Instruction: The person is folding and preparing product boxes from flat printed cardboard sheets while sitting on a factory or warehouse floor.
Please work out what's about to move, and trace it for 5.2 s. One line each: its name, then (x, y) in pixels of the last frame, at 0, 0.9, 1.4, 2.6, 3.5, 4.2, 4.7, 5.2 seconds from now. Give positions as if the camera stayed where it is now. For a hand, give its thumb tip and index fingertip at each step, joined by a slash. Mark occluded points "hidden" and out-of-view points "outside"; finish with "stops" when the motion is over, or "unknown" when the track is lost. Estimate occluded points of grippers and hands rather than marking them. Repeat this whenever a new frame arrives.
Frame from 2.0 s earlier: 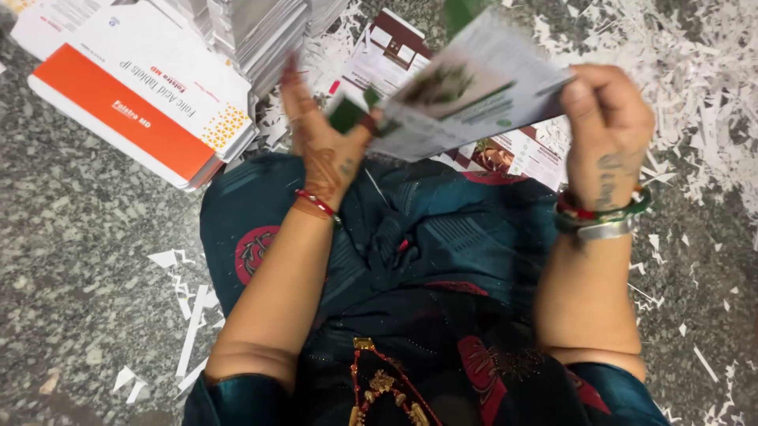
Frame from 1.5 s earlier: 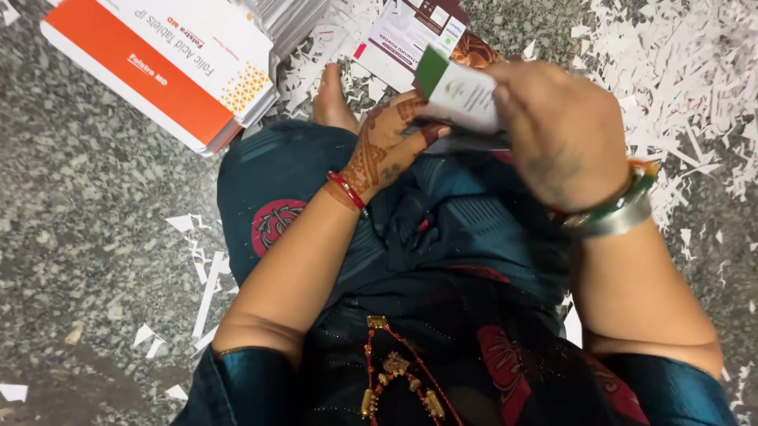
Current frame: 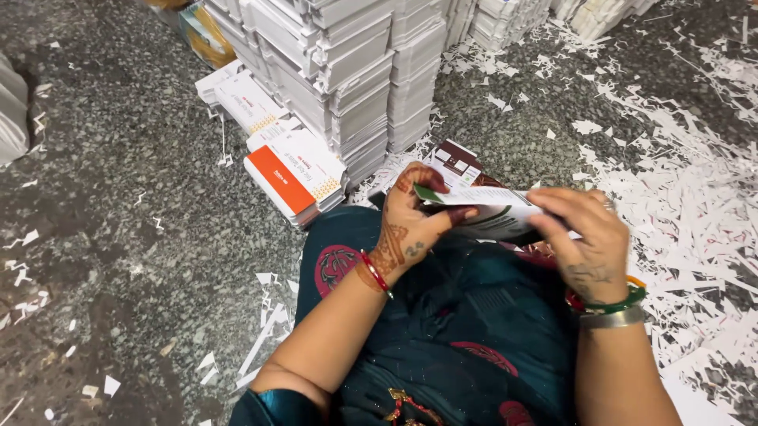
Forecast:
green and white Indigo Powder carton blank: (486, 213) (527, 232) (531, 229) (536, 245) (523, 224) (523, 245) (493, 224) (511, 212)
left hand: (469, 213)/(439, 189) (492, 224)/(479, 171) (493, 222)/(497, 198) (496, 242)/(501, 217) (489, 228)/(492, 220) (476, 247)/(468, 220) (494, 239)/(485, 222) (490, 225)/(484, 217)
right hand: (532, 217)/(536, 198) (587, 275)/(613, 237) (610, 275)/(627, 228) (616, 245)/(618, 239) (511, 247)/(517, 205) (574, 227)/(564, 232) (558, 239)/(559, 232) (507, 245)/(542, 207)

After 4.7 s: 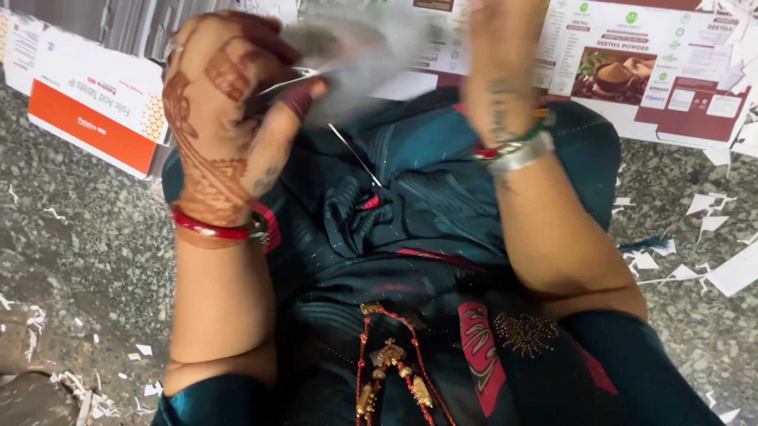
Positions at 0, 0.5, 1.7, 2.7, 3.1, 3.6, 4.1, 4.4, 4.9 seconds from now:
green and white Indigo Powder carton blank: (349, 59) (332, 45) (317, 53) (330, 83) (347, 112) (321, 96) (316, 54) (341, 73) (403, 174)
left hand: (337, 108)/(304, 92) (315, 91)/(290, 89) (285, 67)/(256, 28) (330, 69)/outside (315, 99)/(303, 55) (271, 77)/(261, 42) (323, 78)/(268, 15) (295, 83)/(205, 25) (316, 126)/(256, 8)
right hand: (475, 3)/outside (396, 72)/outside (399, 41)/outside (370, 121)/(346, 104) (393, 149)/(373, 146) (367, 126)/(360, 98) (389, 85)/(365, 41) (465, 57)/(464, 23) (491, 47)/(505, 6)

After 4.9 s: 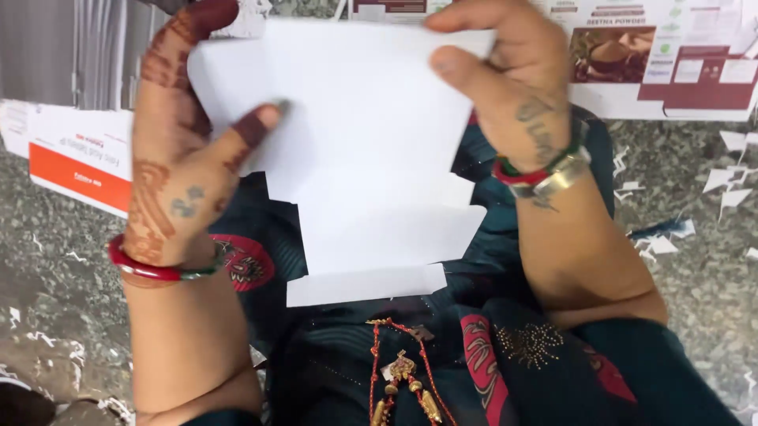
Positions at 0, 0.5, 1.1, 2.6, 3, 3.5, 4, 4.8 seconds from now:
green and white Indigo Powder carton blank: (361, 160) (387, 191) (394, 187) hidden hidden hidden hidden hidden
maroon and white Jatamansi Powder carton blank: (397, 7) (397, 7) (397, 7) (397, 7) (397, 7) outside (180, 80) (228, 120)
white cardboard waste strip with pink mark: hidden hidden hidden (376, 58) (376, 58) (350, 30) (254, 82) (242, 97)
left hand: (277, 114)/(220, 16) (325, 104)/(326, 100) (329, 116)/(319, 107) (281, 49)/(296, 44) (334, 40)/(308, 29) (306, 14)/(306, 14) (183, 62)/(169, 14) (208, 71)/(195, 61)
right hand: (434, 49)/(441, 14) (385, 78)/(384, 86) (352, 109)/(338, 98) (628, 96)/(627, 97) (538, 92)/(571, 57) (526, 102)/(547, 59) (559, 79)/(571, 57) (517, 18)/(418, 1)

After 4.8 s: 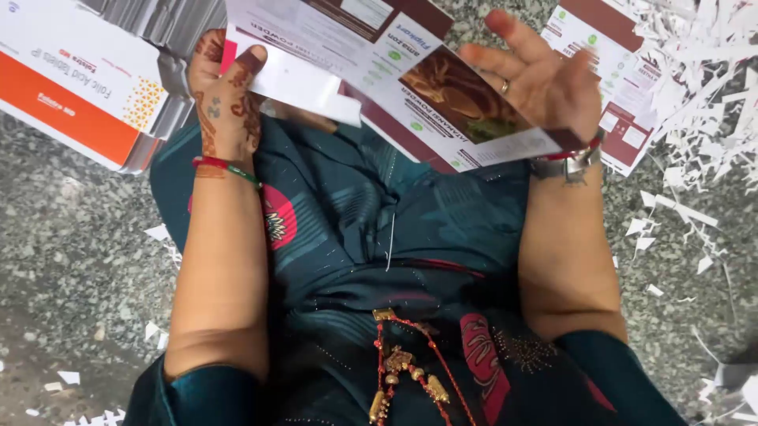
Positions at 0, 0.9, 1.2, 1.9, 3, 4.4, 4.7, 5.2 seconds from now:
maroon and white Jatamansi Powder carton blank: (403, 71) (514, 47) (459, 54) (429, 63) (433, 60) (417, 59) (417, 59) (399, 52)
white cardboard waste strip with pink mark: (296, 83) (290, 95) (250, 75) stops
left hand: (262, 52)/(250, 40) (318, 96)/(247, 34) (397, 105)/(387, 57) (304, 72)/(309, 67) (303, 67)/(304, 62) (269, 87)/(271, 78) (272, 79)/(272, 73) (311, 50)/(303, 50)
right hand: (589, 56)/(491, 30) (566, 16)/(564, 8) (496, 48)/(496, 11) (619, 11)/outside (612, 9)/(593, 8) (579, 18)/(572, 16) (578, 19)/(572, 6) (530, 27)/outside

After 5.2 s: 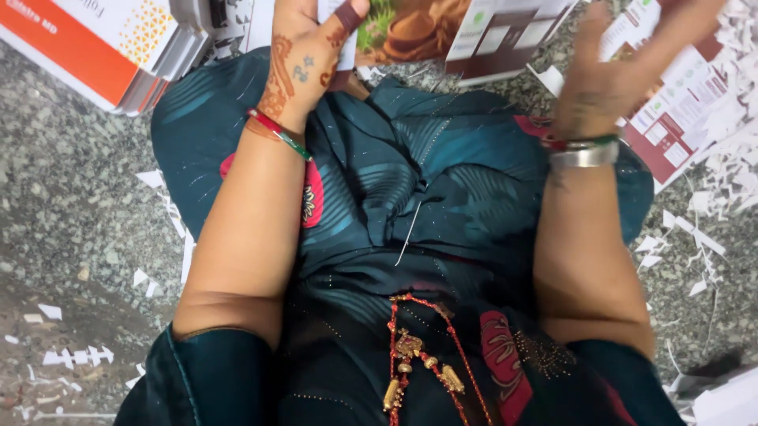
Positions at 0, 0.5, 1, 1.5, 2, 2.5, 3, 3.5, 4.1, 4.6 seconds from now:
maroon and white Jatamansi Powder carton blank: (450, 30) (463, 48) (441, 44) (457, 40) (451, 49) (503, 44) (523, 32) (618, 43) outside outside
left hand: (354, 8)/(343, 6) (391, 32)/outside (372, 20)/outside (380, 33)/(376, 6) (404, 61)/(407, 39) (409, 55)/(427, 37) (422, 47)/(421, 22) (426, 16)/outside (377, 0)/outside (374, 4)/outside
right hand: (592, 28)/outside (524, 39)/outside (484, 48)/outside (486, 62)/outside (470, 63)/(495, 6) (512, 73)/(553, 8) (452, 55)/outside (681, 25)/outside (557, 18)/outside (519, 32)/outside

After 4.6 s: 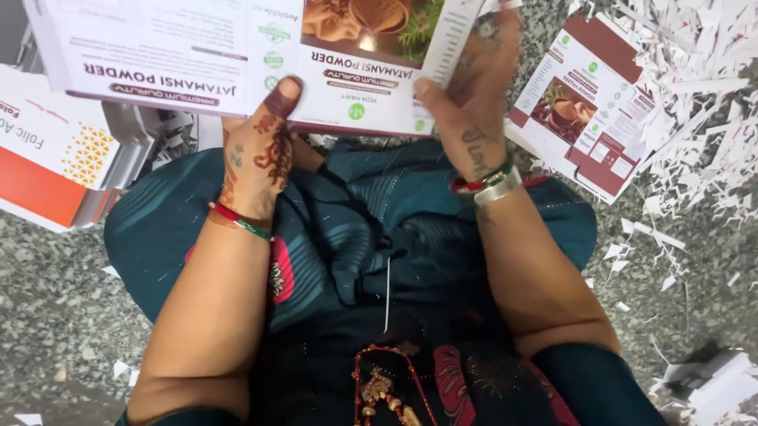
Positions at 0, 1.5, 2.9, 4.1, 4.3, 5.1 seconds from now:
maroon and white Jatamansi Powder carton blank: (278, 59) (365, 93) (388, 82) (387, 104) (379, 108) (397, 83)
left hand: (293, 89)/(282, 67) (321, 102)/(317, 78) (363, 72)/(363, 34) (357, 115)/(370, 95) (354, 121)/(356, 102) (302, 179)/(138, 142)
right hand: (421, 89)/(470, 13) (442, 71)/(440, 68) (428, 102)/(455, 30) (410, 119)/(403, 102) (410, 110)/(403, 108) (537, 32)/(544, 20)

